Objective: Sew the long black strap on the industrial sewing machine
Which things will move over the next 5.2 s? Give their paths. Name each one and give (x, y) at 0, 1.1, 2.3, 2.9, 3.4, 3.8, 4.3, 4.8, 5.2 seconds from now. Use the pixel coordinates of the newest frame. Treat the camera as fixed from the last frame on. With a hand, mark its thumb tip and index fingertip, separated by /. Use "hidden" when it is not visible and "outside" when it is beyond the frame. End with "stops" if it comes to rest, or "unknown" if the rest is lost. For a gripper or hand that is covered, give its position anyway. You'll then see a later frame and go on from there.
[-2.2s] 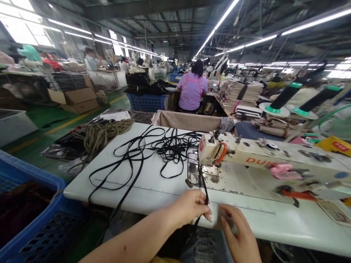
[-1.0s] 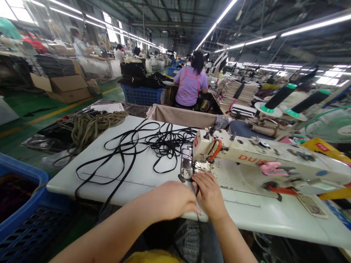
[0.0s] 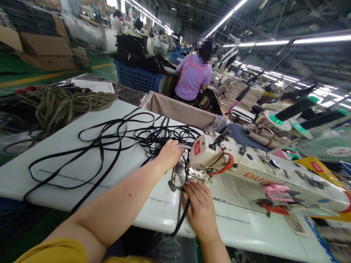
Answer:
left hand: (184, 153)/(181, 154) (165, 134)/(164, 137) (135, 118)/(135, 119) (149, 124)/(149, 121) (177, 149)/(175, 152) (172, 142)/(171, 144) (163, 133)/(165, 134) (157, 124)/(157, 125) (147, 119)/(147, 120)

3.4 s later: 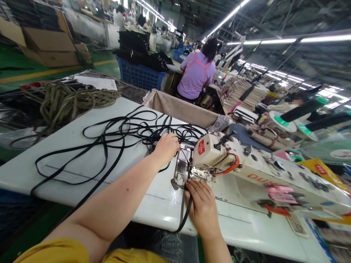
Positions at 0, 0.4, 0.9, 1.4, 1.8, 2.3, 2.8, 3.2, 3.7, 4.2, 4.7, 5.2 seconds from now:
long black strap: (156, 136) (155, 133) (163, 138) (162, 137) (160, 137) (158, 136) (158, 136) (158, 136) (154, 134) (159, 135) (161, 133) (166, 137)
left hand: (180, 148)/(178, 150) (175, 141)/(174, 143) (166, 131)/(168, 133) (160, 122)/(160, 123) (151, 117)/(151, 118) (138, 109)/(138, 113) (126, 110)/(132, 111) (137, 113)/(135, 111) (177, 142)/(181, 137) (181, 150)/(180, 152) (175, 141)/(174, 143) (166, 131)/(166, 132)
right hand: (187, 191)/(185, 183) (187, 191)/(185, 183) (187, 192)/(185, 183) (187, 192)/(184, 183) (187, 192)/(184, 182) (188, 192)/(184, 183) (188, 192)/(184, 183) (188, 192)/(184, 183) (188, 193)/(184, 191) (187, 194)/(184, 191) (189, 192)/(185, 184) (188, 192)/(185, 183)

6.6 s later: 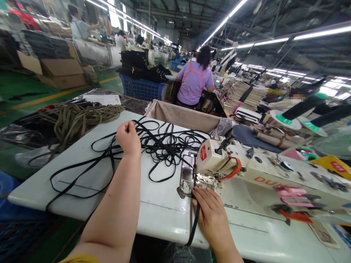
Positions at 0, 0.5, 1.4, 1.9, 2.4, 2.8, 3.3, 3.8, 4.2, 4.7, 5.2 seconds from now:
left hand: (130, 122)/(133, 123) (132, 127)/(126, 120) (176, 152)/(176, 153) (168, 141)/(170, 141) (160, 133)/(161, 133) (153, 128)/(153, 127) (139, 124)/(140, 123) (125, 119)/(131, 124) (127, 126)/(126, 122) (156, 131)/(154, 115) (177, 149)/(176, 143)

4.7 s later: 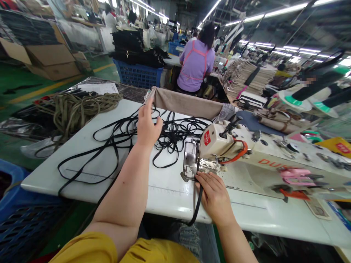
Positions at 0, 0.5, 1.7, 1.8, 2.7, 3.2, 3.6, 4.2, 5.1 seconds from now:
long black strap: (167, 134) (163, 130) (160, 129) (161, 130) (159, 132) (158, 130) (159, 130) (159, 130) (165, 132)
left hand: (158, 118)/(154, 100) (179, 136)/(178, 131) (188, 143)/(193, 141) (189, 145)/(196, 144) (186, 137)/(186, 140) (180, 132)/(181, 134) (180, 132)/(180, 133) (180, 135)/(179, 136) (174, 157)/(176, 159)
right hand: (198, 183)/(193, 176) (198, 183)/(194, 176) (197, 183)/(194, 176) (197, 183)/(194, 176) (197, 183)/(194, 176) (197, 183)/(193, 175) (198, 183)/(193, 176) (170, 224)/(160, 218) (229, 197)/(225, 192)

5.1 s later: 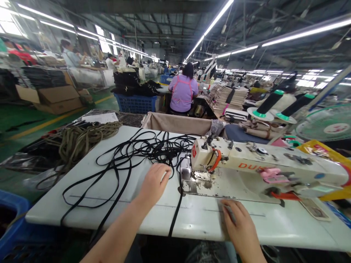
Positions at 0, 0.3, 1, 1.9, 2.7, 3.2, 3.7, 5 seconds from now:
long black strap: (159, 150) (159, 150) (165, 154) (163, 148) stops
left hand: (169, 172)/(171, 174) (178, 181)/(176, 183) (194, 186)/(189, 185) (176, 157)/(174, 157) (173, 156)/(169, 161) (163, 148)/(160, 152) (158, 145)/(156, 148) (158, 144)/(157, 146)
right hand: (224, 205)/(220, 201) (220, 199)/(219, 195) (194, 194)/(193, 187) (193, 186)/(187, 183) (177, 172)/(176, 179) (186, 181)/(183, 189) (190, 181)/(186, 185) (194, 187)/(194, 183)

